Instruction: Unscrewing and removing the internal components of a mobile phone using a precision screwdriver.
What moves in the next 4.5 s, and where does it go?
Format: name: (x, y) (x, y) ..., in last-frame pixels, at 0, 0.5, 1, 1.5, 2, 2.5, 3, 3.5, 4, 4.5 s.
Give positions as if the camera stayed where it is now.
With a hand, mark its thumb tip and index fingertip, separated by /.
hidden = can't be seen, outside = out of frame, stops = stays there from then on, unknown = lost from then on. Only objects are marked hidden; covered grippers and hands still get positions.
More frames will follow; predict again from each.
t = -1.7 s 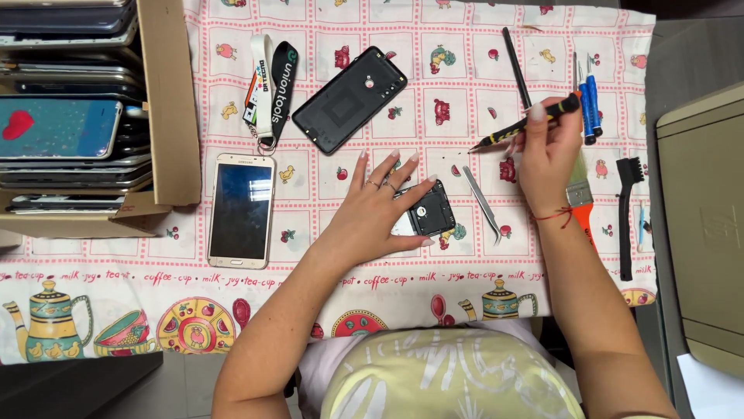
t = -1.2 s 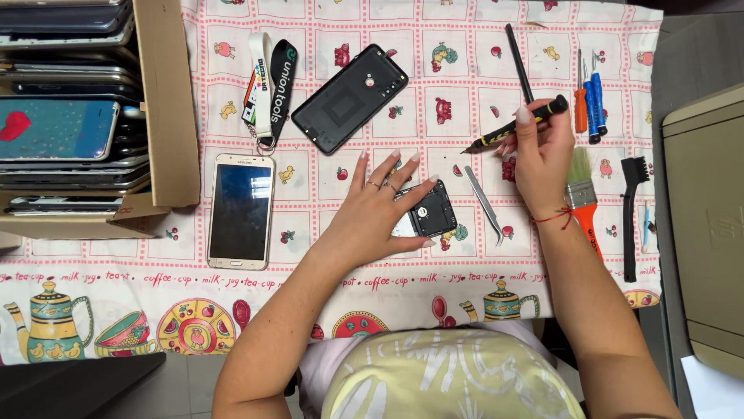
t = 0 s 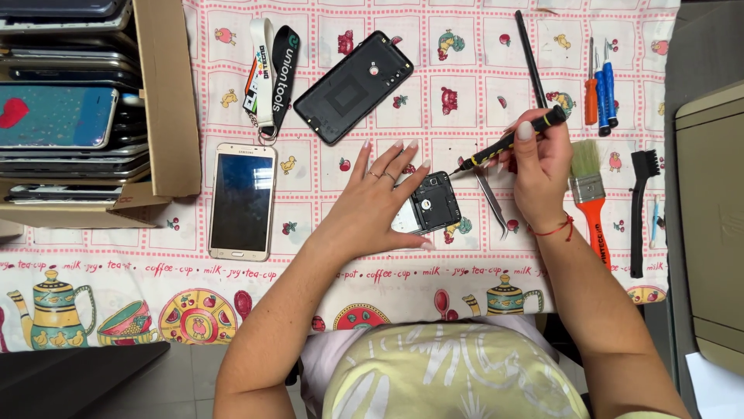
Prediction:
black and yellow precision screwdriver: (509, 143) (501, 147) (480, 150) (478, 153) (479, 153) (476, 157) (474, 163) (469, 170) (464, 160) (447, 156)
right hand: (525, 125)/(516, 126) (514, 131)/(506, 132) (488, 140)/(484, 136) (485, 146)/(482, 140) (485, 146)/(483, 142) (482, 150)/(481, 143) (481, 161)/(483, 152) (470, 169)/(474, 156) (448, 153)/(466, 156) (445, 154)/(436, 134)

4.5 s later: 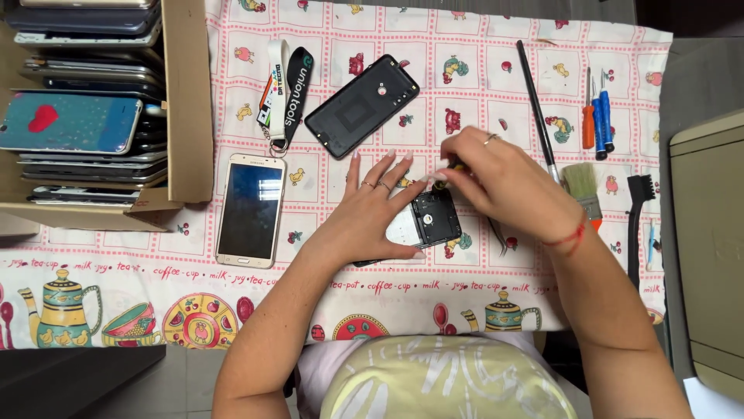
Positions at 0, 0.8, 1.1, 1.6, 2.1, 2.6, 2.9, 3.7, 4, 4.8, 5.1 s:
black and yellow precision screwdriver: (450, 173) (454, 185) (451, 182) (450, 183) (450, 188) (442, 190) (441, 193) (440, 188) (489, 158) (521, 139) (522, 139)
right hand: (449, 172)/(441, 152) (461, 190)/(461, 177) (443, 175)/(464, 174) (453, 179)/(460, 175) (451, 196)/(455, 191) (441, 180)/(456, 176) (436, 189)/(458, 180) (441, 185)/(451, 180) (487, 164)/(510, 148) (517, 126)/(523, 131) (520, 124)/(526, 132)

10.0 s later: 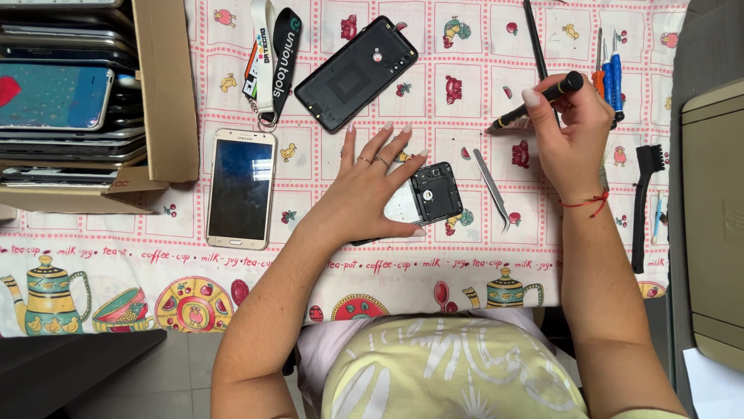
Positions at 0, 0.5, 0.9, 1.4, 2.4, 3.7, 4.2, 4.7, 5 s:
black and yellow precision screwdriver: (534, 105) (531, 105) (533, 105) (533, 105) (536, 106) (497, 138) (490, 140) (488, 142) (486, 146)
opened phone with exposed internals: (407, 203) (407, 203) (407, 203) (407, 203) (408, 203) (406, 178) stops
left hand: (420, 233)/(425, 156) (419, 234)/(426, 156) (420, 234)/(425, 156) (419, 234)/(426, 156) (420, 234)/(426, 155) (428, 199)/(401, 137) stops
right hand: (530, 90)/(536, 95) (527, 91)/(532, 97) (529, 90)/(534, 97) (530, 90)/(536, 96) (535, 89)/(541, 94) (490, 125)/(496, 123) (483, 130)/(489, 129) (476, 131)/(483, 130) (475, 138)/(481, 135)

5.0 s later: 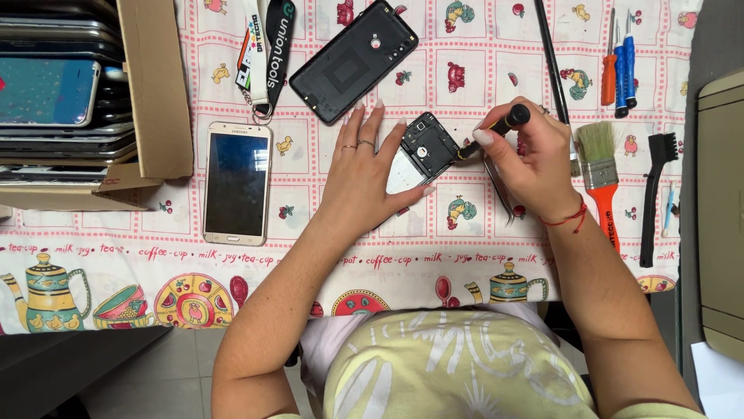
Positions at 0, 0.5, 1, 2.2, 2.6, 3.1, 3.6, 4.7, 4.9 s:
black and yellow precision screwdriver: (489, 136) (492, 135) (492, 136) (483, 148) (470, 153) (466, 154) stops
opened phone with exposed internals: (406, 169) (404, 169) (404, 170) (402, 171) (401, 175) (397, 182) (393, 188) (400, 174) (401, 173)
left hand: (430, 191)/(400, 126) (429, 192)/(400, 125) (430, 192)/(402, 124) (428, 192)/(399, 125) (427, 192)/(399, 124) (392, 151)/(394, 152) (393, 150)/(362, 130) (419, 198)/(411, 133) (419, 198)/(411, 134)
right hand: (478, 128)/(484, 125) (471, 128)/(496, 129) (465, 123)/(484, 123) (491, 150)/(502, 135) (489, 147)/(479, 139) (487, 146)/(477, 139) (491, 150)/(472, 139) (481, 154)/(474, 148) (485, 154)/(477, 145)

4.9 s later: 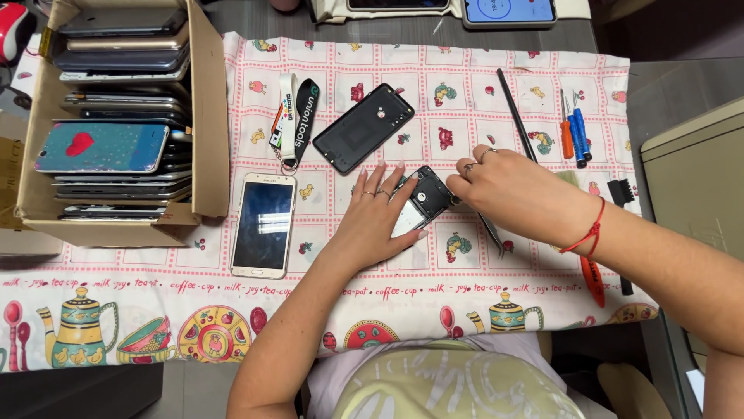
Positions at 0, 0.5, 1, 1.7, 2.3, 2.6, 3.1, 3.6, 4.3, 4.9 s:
black and yellow precision screwdriver: (459, 197) (457, 198) (457, 198) (457, 201) (486, 143) (505, 147) (494, 159) (503, 158) stops
opened phone with exposed internals: (407, 213) (407, 213) (407, 214) (407, 211) (408, 211) (410, 213) (409, 210) (410, 210) (418, 236) (418, 237)
left hand: (424, 234)/(415, 181) (424, 234)/(415, 180) (424, 234)/(415, 181) (425, 232)/(416, 180) (425, 234)/(416, 181) (425, 232)/(417, 179) (426, 231)/(417, 177) (427, 233)/(411, 175) (424, 267)/(436, 211) (423, 266)/(434, 208)
right hand: (476, 193)/(469, 187) (476, 193)/(461, 189) (481, 191)/(472, 187) (478, 198)/(483, 204) (487, 149)/(494, 136) (507, 138)/(509, 136) (492, 148)/(493, 150) (501, 148)/(501, 150) (495, 151)/(493, 154) (500, 148)/(497, 152)

